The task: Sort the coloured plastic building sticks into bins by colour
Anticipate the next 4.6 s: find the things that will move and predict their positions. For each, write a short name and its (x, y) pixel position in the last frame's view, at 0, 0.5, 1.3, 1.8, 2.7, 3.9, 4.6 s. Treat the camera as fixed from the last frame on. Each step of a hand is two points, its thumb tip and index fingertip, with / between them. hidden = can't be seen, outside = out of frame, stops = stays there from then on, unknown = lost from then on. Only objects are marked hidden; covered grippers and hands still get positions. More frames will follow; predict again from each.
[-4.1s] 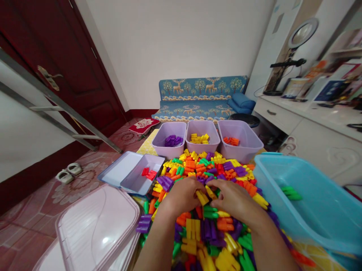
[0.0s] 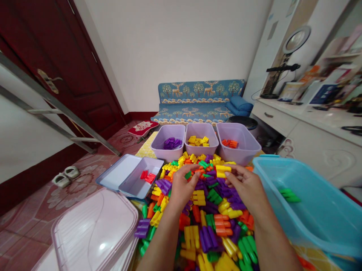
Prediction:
yellow building stick piece: (223, 171) (206, 141) hidden hidden hidden hidden hidden
green building stick piece: hidden (204, 164) (205, 169) (224, 175) hidden hidden hidden
green building stick piece: hidden hidden hidden hidden (211, 184) (202, 175) (212, 179)
left hand: (198, 173)/(201, 168) (192, 172)/(195, 168) (195, 181)/(196, 174) (195, 181)/(195, 174) (195, 180)/(196, 174) (206, 179)/(205, 166) (203, 184)/(201, 175)
right hand: (225, 173)/(223, 166) (221, 170)/(231, 150) (210, 173)/(200, 168) (216, 176)/(215, 171) (209, 189)/(205, 175) (208, 177)/(206, 173) (215, 175)/(215, 173)

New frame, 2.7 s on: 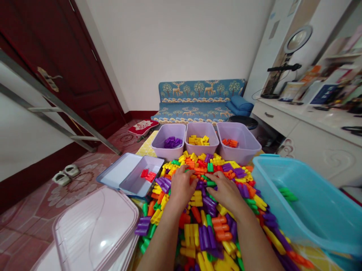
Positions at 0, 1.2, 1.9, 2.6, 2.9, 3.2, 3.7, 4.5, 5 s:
green building stick piece: (211, 183) (203, 174) (212, 178) (207, 178) (223, 164) (309, 184) hidden hidden hidden
purple building stick piece: hidden hidden hidden hidden hidden hidden (204, 185) (206, 175) (211, 180)
left hand: (195, 179)/(196, 173) (206, 178)/(206, 165) (203, 183)/(201, 174) (206, 181)/(207, 171) (205, 178)/(207, 170) (197, 176)/(200, 172) (200, 193)/(205, 176) (207, 178)/(204, 162) (200, 175)/(197, 173)
right hand: (209, 187)/(206, 174) (208, 176)/(206, 172) (216, 174)/(216, 172) (211, 177)/(209, 173) (218, 171)/(219, 166) (265, 164)/(259, 160) (214, 190)/(207, 178) (213, 173)/(211, 167) (212, 175)/(210, 174)

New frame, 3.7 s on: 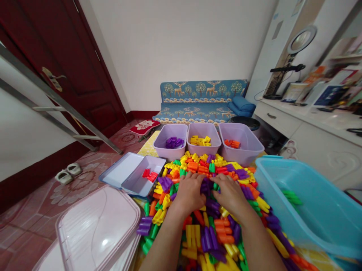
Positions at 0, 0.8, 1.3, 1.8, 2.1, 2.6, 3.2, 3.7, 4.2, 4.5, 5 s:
purple building stick piece: (206, 185) (208, 176) (213, 181) (209, 177) (208, 181) (199, 181) hidden hidden hidden hidden hidden
green building stick piece: hidden hidden hidden hidden hidden hidden hidden hidden (208, 185) (211, 177) (226, 165)
left hand: (202, 194)/(207, 177) (209, 179)/(206, 163) (203, 175)/(199, 174) (205, 176)/(204, 167) (207, 184)/(210, 182) (197, 181)/(199, 182) (187, 183)/(191, 175) (191, 187)/(197, 170) (202, 181)/(205, 175) (207, 177)/(208, 171) (204, 179)/(203, 171)
right hand: (216, 190)/(209, 178) (215, 173)/(213, 168) (214, 176)/(212, 174) (213, 176)/(212, 169) (213, 177)/(211, 171) (212, 181)/(210, 179) (219, 182)/(216, 179) (219, 197)/(213, 182) unknown

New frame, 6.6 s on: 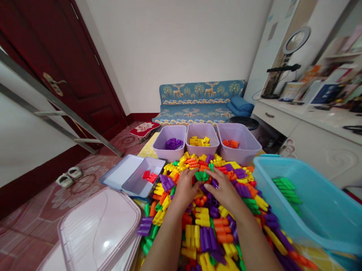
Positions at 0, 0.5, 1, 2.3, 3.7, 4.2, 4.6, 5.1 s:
green building stick piece: (202, 177) (209, 177) (291, 177) hidden hidden hidden hidden hidden
orange building stick piece: hidden hidden hidden (207, 175) (218, 175) hidden hidden hidden
left hand: (198, 183)/(199, 169) (201, 179)/(203, 170) (200, 175)/(199, 169) (196, 170)/(198, 170) (200, 173)/(200, 171) (197, 179)/(195, 166) (204, 180)/(201, 172) (206, 181)/(204, 177)
right hand: (207, 183)/(205, 171) (210, 177)/(209, 171) (296, 178)/(281, 169) (207, 174)/(208, 176) (222, 179)/(221, 176) (213, 181)/(212, 171) (209, 184)/(204, 171) (212, 188)/(200, 175)

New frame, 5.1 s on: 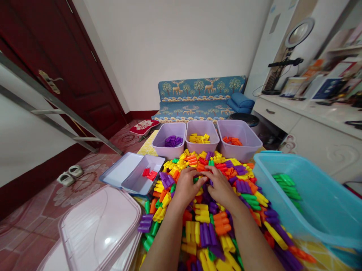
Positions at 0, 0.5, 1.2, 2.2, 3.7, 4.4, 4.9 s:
orange building stick piece: hidden (205, 173) (209, 174) (212, 180) hidden hidden hidden
green building stick piece: hidden hidden hidden (197, 184) (253, 158) (305, 207) (305, 207)
left hand: (206, 177)/(204, 174) (206, 176)/(204, 174) (206, 175)/(205, 170) (200, 171)/(201, 169) (196, 174)/(198, 174) (200, 188)/(201, 175) (198, 179)/(204, 166)
right hand: (212, 185)/(200, 172) (211, 185)/(201, 177) (208, 174)/(208, 167) (212, 181)/(212, 178) (251, 160)/(248, 158) (215, 197)/(207, 174) (202, 183)/(201, 163)

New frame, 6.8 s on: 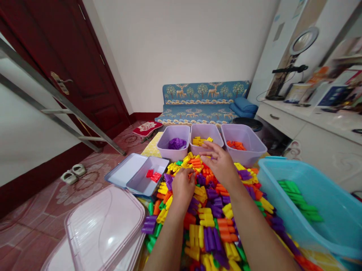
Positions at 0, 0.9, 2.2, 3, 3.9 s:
purple building stick piece: hidden hidden hidden (211, 185) (196, 166)
left hand: (193, 174)/(195, 172) (199, 182)/(197, 169) (204, 179)/(202, 176) (204, 191)/(207, 177) (197, 166)/(200, 174)
right hand: (202, 157)/(202, 143) (210, 182)/(207, 176) (232, 178)/(232, 170) (214, 193)/(209, 174) (209, 178)/(210, 163)

